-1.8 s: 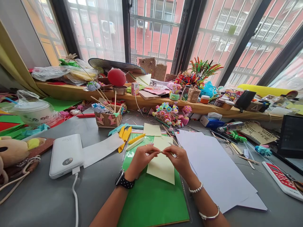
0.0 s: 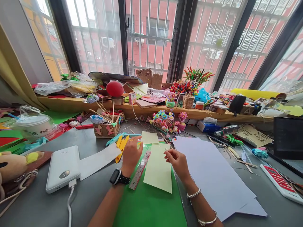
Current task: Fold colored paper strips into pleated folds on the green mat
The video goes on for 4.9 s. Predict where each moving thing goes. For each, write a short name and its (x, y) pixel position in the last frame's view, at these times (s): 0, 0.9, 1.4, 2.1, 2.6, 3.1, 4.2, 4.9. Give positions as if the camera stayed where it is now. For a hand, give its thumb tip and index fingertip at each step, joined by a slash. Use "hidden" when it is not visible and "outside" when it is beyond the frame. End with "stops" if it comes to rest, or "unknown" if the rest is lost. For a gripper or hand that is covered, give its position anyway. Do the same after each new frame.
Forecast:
pale green folded paper strip: (139, 146) (135, 150) (133, 154) stops
pale green paper square: (150, 137) (151, 136) (165, 146) (157, 151) (155, 151) (162, 158) (167, 167) (164, 164)
left hand: (141, 143)/(142, 138) (149, 142)/(151, 145) (154, 150)/(162, 149) (153, 147)/(156, 151) (151, 148)/(153, 151) (160, 155)/(158, 163) (163, 160)/(162, 165) (162, 157)/(160, 162)
right hand: (167, 152)/(164, 155) (171, 148)/(169, 152) (169, 148)/(164, 152) (166, 159)/(160, 143) (166, 165)/(155, 147) (172, 149)/(165, 147) (165, 153)/(165, 158) (165, 153)/(166, 158)

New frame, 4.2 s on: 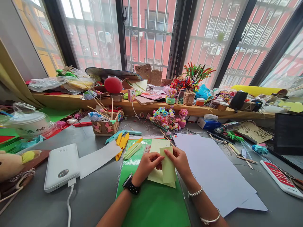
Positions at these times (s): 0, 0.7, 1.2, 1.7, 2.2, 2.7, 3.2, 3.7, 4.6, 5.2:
pale green paper square: (168, 165) (165, 162) (167, 166) (168, 170) (166, 168) (164, 165) (160, 157) (161, 160) (157, 153) (161, 162)
left hand: (165, 158)/(164, 163) (163, 155)/(161, 160) (162, 155)/(161, 157) (163, 157)/(162, 160) (161, 155)/(161, 157) (160, 154)/(161, 157) (155, 149)/(156, 150) (157, 151)/(158, 151) (151, 146)/(151, 147) (160, 154)/(161, 158)
right hand: (166, 150)/(166, 155) (166, 151)/(167, 156) (166, 152)/(166, 154) (164, 153)/(165, 156) (163, 157)/(163, 160) (163, 157)/(162, 160) (166, 153)/(165, 156) (164, 153)/(162, 152) (175, 145)/(171, 147) (166, 155)/(163, 158)

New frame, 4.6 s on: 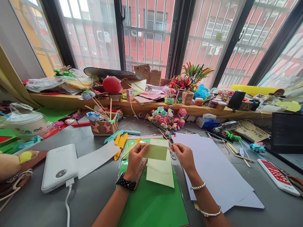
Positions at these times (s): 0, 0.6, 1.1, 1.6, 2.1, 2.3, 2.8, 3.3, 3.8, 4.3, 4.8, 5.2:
pale green paper square: (156, 152) (160, 161) (160, 160) (161, 160) (161, 158) (162, 160) (160, 155) (161, 159) (161, 156) (160, 159) (159, 159) (160, 154)
left hand: (150, 146)/(150, 147) (159, 153)/(160, 157) (156, 151)/(158, 153) (157, 152)/(159, 153) (156, 151)/(158, 152) (157, 152)/(159, 153) (154, 149)/(155, 150) (154, 150)/(156, 151) (154, 149)/(155, 150) (156, 151)/(158, 152) (156, 151)/(157, 152) (152, 148)/(153, 148)
right hand: (174, 145)/(170, 146) (165, 154)/(162, 157) (166, 153)/(163, 156) (166, 153)/(163, 156) (167, 153)/(164, 155) (164, 155)/(162, 157) (173, 147)/(170, 150) (164, 153)/(161, 156) (167, 151)/(164, 153) (163, 154)/(160, 154) (163, 153)/(160, 154) (176, 144)/(172, 145)

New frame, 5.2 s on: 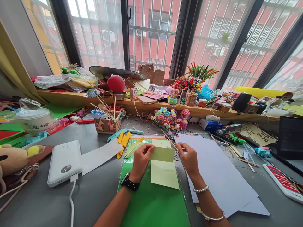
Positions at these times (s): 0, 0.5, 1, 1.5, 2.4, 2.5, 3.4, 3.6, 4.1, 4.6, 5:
pale green paper square: (162, 154) (163, 154) (162, 156) (164, 153) (163, 152) (163, 152) (167, 153) (165, 156) (172, 150) (163, 154) (162, 151)
left hand: (154, 147)/(155, 148) (153, 146)/(153, 143) (159, 151)/(161, 151) (157, 150)/(159, 150) (157, 151)/(159, 148) (157, 150)/(158, 151) (158, 151)/(159, 153) (160, 153)/(161, 154) (157, 149)/(159, 152) (158, 151)/(159, 152) (158, 151)/(158, 145)
right hand: (178, 145)/(175, 145) (169, 151)/(165, 152) (166, 154)/(163, 154) (176, 146)/(173, 143) (168, 153)/(164, 153) (170, 152)/(166, 151) (170, 148)/(168, 149) (168, 151)/(166, 153) (179, 144)/(177, 144) (169, 149)/(167, 153) (165, 152)/(164, 156)

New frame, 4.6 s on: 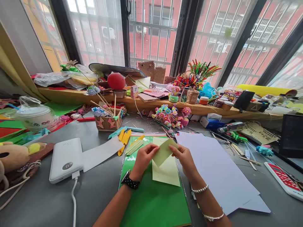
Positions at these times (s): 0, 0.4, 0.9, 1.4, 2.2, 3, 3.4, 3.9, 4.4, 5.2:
pale green paper square: (164, 152) (163, 149) (164, 149) (165, 149) (164, 150) (165, 150) (166, 151) (170, 150) stops
left hand: (159, 148)/(160, 150) (159, 149)/(159, 143) (166, 156)/(164, 142) (167, 158)/(166, 144) (165, 154)/(165, 144) (160, 149)/(161, 147) (162, 147)/(164, 145) (166, 151)/(170, 148) (167, 152)/(170, 151) (167, 153)/(170, 153)
right hand: (170, 147)/(168, 151) (166, 150)/(165, 154) (165, 151)/(165, 154) (166, 151)/(165, 153) (167, 149)/(166, 153) (169, 148)/(167, 147) (170, 149)/(165, 145) (173, 150)/(168, 146) stops

